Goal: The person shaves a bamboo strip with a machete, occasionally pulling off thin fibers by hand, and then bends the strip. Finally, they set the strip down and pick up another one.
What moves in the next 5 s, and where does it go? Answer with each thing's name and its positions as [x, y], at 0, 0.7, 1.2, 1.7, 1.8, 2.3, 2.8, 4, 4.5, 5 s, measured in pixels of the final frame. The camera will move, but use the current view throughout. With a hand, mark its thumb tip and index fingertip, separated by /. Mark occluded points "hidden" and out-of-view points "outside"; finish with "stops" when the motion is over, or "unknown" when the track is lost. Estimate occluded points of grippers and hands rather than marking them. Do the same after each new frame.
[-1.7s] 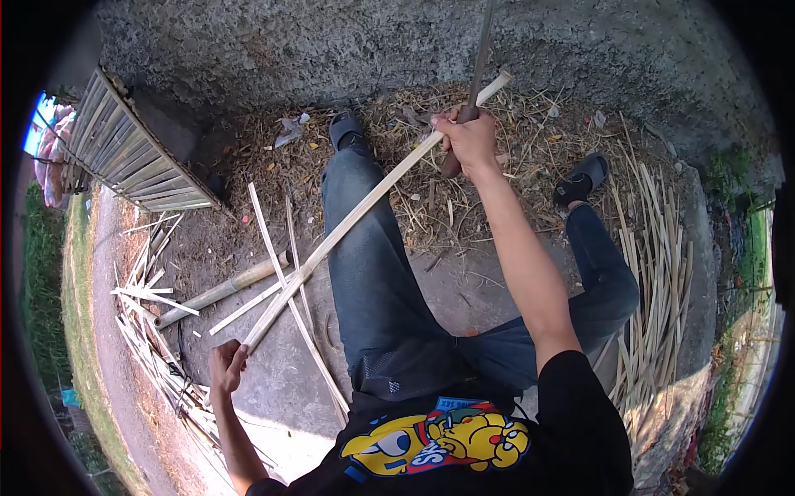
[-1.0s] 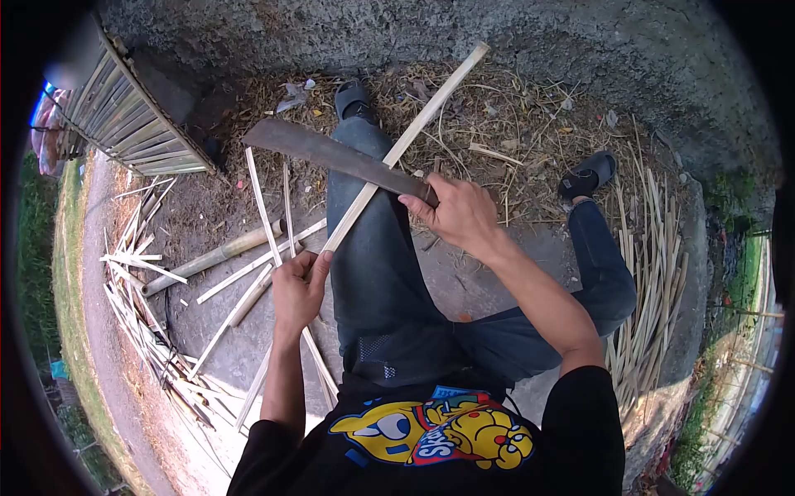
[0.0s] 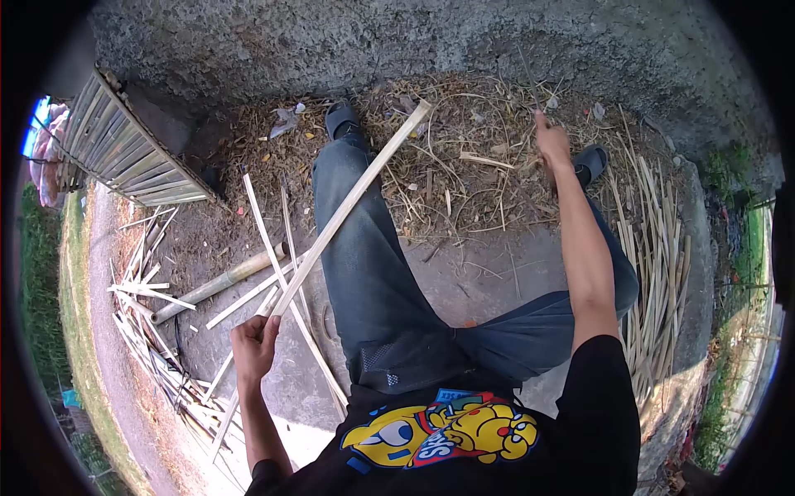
machete with a brown wooden handle: [542, 114] [362, 155] [359, 171] [547, 120] [524, 124] [366, 141] [498, 120] [637, 319] [602, 285] [584, 299]
thin pale bamboo strip: [317, 250] [330, 243] [331, 248] [322, 244] [323, 240] [329, 238] [329, 248] hidden hidden hidden
left hand: [278, 311]/[273, 330] [296, 286]/[290, 298] [302, 284]/[295, 289] [280, 300]/[274, 309] [286, 291]/[282, 303] [297, 282]/[296, 308] [291, 287]/[290, 308] [312, 281]/[299, 275] [320, 270]/[310, 264] [316, 280]/[315, 272]
right hand: [532, 109]/[535, 142] [421, 180]/[448, 192] [419, 188]/[448, 194] [546, 122]/[542, 156] [530, 132]/[525, 165] [422, 174]/[447, 177] [503, 137]/[500, 170] [613, 331]/[616, 333] [593, 312]/[597, 312] [581, 337]/[583, 336]

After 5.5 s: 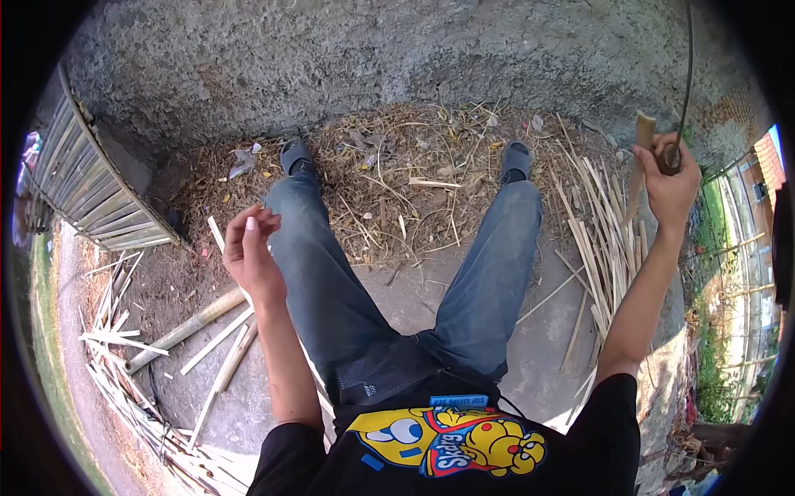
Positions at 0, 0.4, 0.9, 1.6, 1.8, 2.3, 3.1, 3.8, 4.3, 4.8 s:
machete with a brown wooden handle: [686, 105] [233, 184] [261, 175] [349, 119] [293, 231] [384, 91] [354, 119] [417, 94] [375, 100] [481, 106]
wide tan bamboo strip: [638, 174] [273, 160] [283, 166] [316, 215] [323, 212] [331, 244] [318, 243] [299, 229] [309, 225] [308, 241]
left hand: [247, 218]/[256, 204] [307, 159]/[338, 151] [264, 253]/[293, 261] [282, 309]/[293, 333] [286, 305]/[296, 330] [281, 349]/[295, 371] [278, 323]/[275, 337] [257, 340]/[256, 354] [260, 335]/[258, 346] [247, 375]/[245, 386]
right hand: [640, 146]/[652, 150] [310, 182]/[298, 167] [339, 225]/[357, 210] [371, 156]/[399, 178] [340, 229]/[375, 218] [385, 115]/[409, 140] [367, 157]/[392, 175] [433, 108]/[448, 139] [403, 130]/[421, 153] [471, 100]/[476, 128]

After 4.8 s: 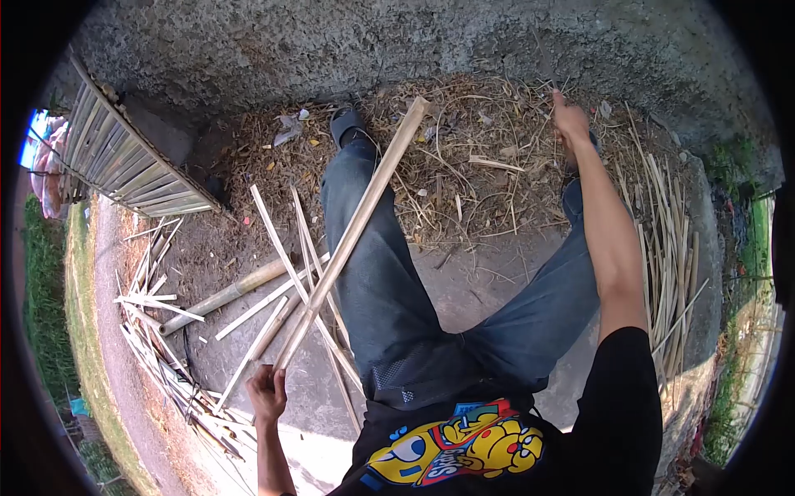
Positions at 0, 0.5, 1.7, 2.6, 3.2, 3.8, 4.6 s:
machete with a brown wooden handle: [556, 89] [379, 131] [459, 89] [547, 92] [538, 93] [494, 114] [482, 125]
wide tan bamboo strip: [356, 223] [369, 209] [378, 225] [375, 222] [373, 211] [379, 211] [380, 212]
left hand: [281, 361]/[279, 372] [330, 296]/[327, 304] [318, 314]/[316, 319] [307, 317]/[307, 341] [291, 297]/[288, 316] [286, 288]/[282, 307] [294, 287]/[288, 307]
right hand: [546, 81]/[549, 114] [429, 169]/[456, 183] [485, 130]/[501, 150] [538, 111]/[530, 113] [542, 109]/[536, 123] [511, 126]/[509, 147] [497, 143]/[497, 163]

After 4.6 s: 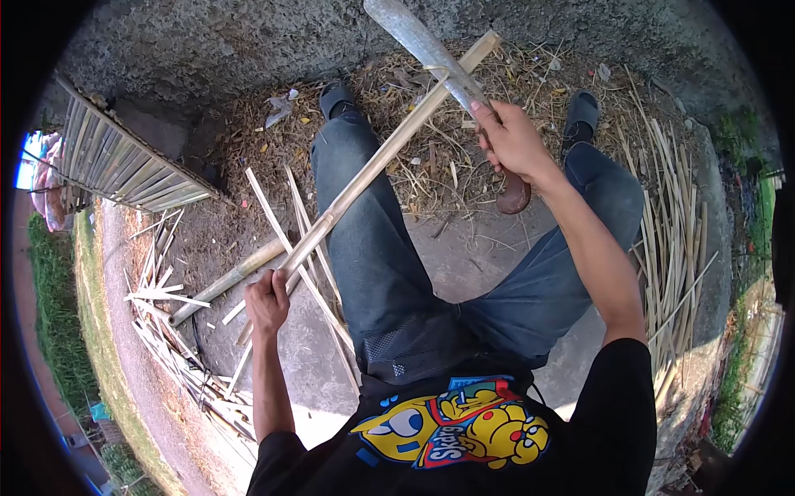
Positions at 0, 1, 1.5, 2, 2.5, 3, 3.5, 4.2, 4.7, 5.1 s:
machete with a brown wooden handle: [456, 82] [463, 77] [493, 61] [457, 104] [450, 101] [461, 88] [448, 118] [448, 106] [433, 124] [444, 87]
wide tan bamboo strip: [363, 181] [379, 175] [371, 168] [385, 164] [385, 159] [384, 154] [379, 176] [392, 161] [386, 169] [375, 136]
left hand: [279, 261]/[276, 283] [306, 230]/[300, 251] [306, 223]/[302, 245] [327, 211]/[321, 232] [328, 204]/[322, 224] [326, 205]/[322, 225] [328, 204]/[319, 224] [331, 198]/[322, 217] [338, 201]/[334, 218] [313, 190]/[314, 207]
right hand: [473, 99]/[476, 121] [490, 87]/[488, 111] [502, 90]/[502, 114] [476, 109]/[475, 137] [468, 124]/[475, 144] [478, 103]/[479, 128] [458, 144]/[466, 162] [470, 123]/[476, 142] [446, 151]/[451, 176] [464, 109]/[459, 139]

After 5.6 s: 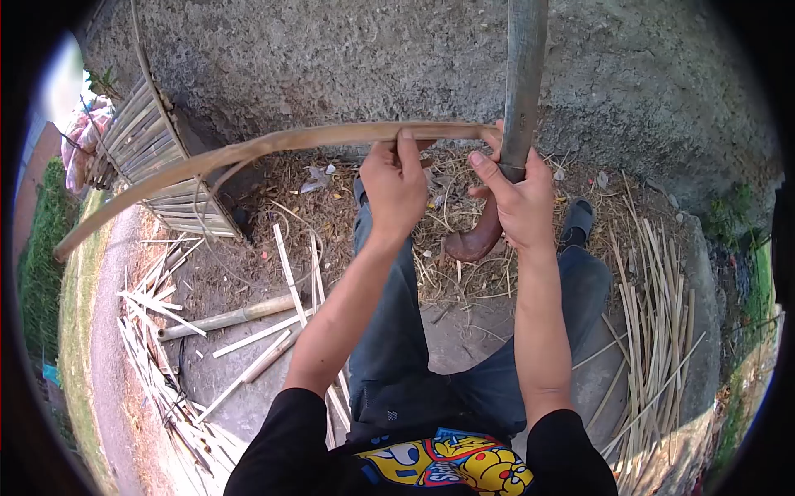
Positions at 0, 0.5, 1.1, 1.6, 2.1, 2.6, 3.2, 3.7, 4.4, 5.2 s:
machete with a brown wooden handle: [519, 112] [470, 186] [455, 241] [502, 220] [436, 251] [416, 264] [484, 200] [444, 247] [436, 268] [486, 242]
wide tan bamboo strip: [280, 140] [334, 118] [372, 146] [426, 155] [423, 177] [409, 215] [421, 205] [424, 204] [423, 212] [428, 209]
left hand: [400, 125]/[417, 129] [444, 217]/[444, 215] [258, 65]/[327, 62] [404, 121]/[424, 144] [396, 122]/[415, 142] [372, 122]/[389, 148] [397, 117]/[415, 140] [382, 136]/[406, 159] [418, 132]/[422, 159] [407, 131]/[422, 155]
right hand: [478, 152]/[489, 143] [459, 227]/[468, 223] [458, 268]/[466, 259] [490, 248]/[488, 243] [435, 260]/[431, 283] [422, 250]/[424, 268] [482, 210]/[459, 232] [456, 250]/[444, 272] [441, 275]/[436, 299] [486, 251]/[468, 272]

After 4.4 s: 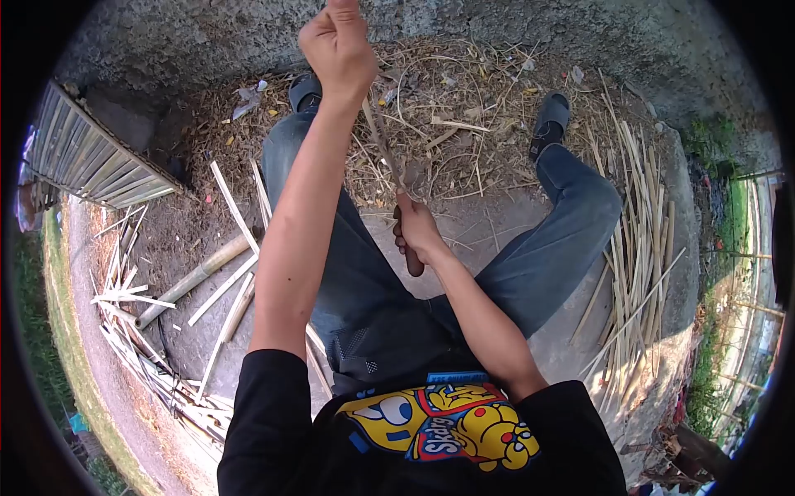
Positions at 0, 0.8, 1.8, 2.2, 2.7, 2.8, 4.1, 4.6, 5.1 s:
machete with a brown wooden handle: [395, 176] [456, 139] [387, 188] [388, 189] [388, 192] [405, 170] [420, 167] [407, 201] [454, 112]
wide tan bamboo strip: [368, 109] [375, 104] [368, 117] [370, 136] [369, 138] [375, 128] [378, 122] [381, 118] [384, 98]
left hand: [349, 2]/[359, 40] outside/[358, 32] [327, 1]/[343, 41] [334, 4]/[348, 41] outside/[359, 41] [330, 6]/[348, 43] outside/[365, 33] outside/[368, 29] outside/[356, 21]
right hand: [403, 184]/[400, 213] [459, 151]/[437, 178] [389, 180]/[388, 205] [395, 189]/[393, 217] [400, 190]/[395, 220] [410, 179]/[403, 208] [434, 178]/[419, 203] [413, 201]/[412, 218] [452, 138]/[426, 157]

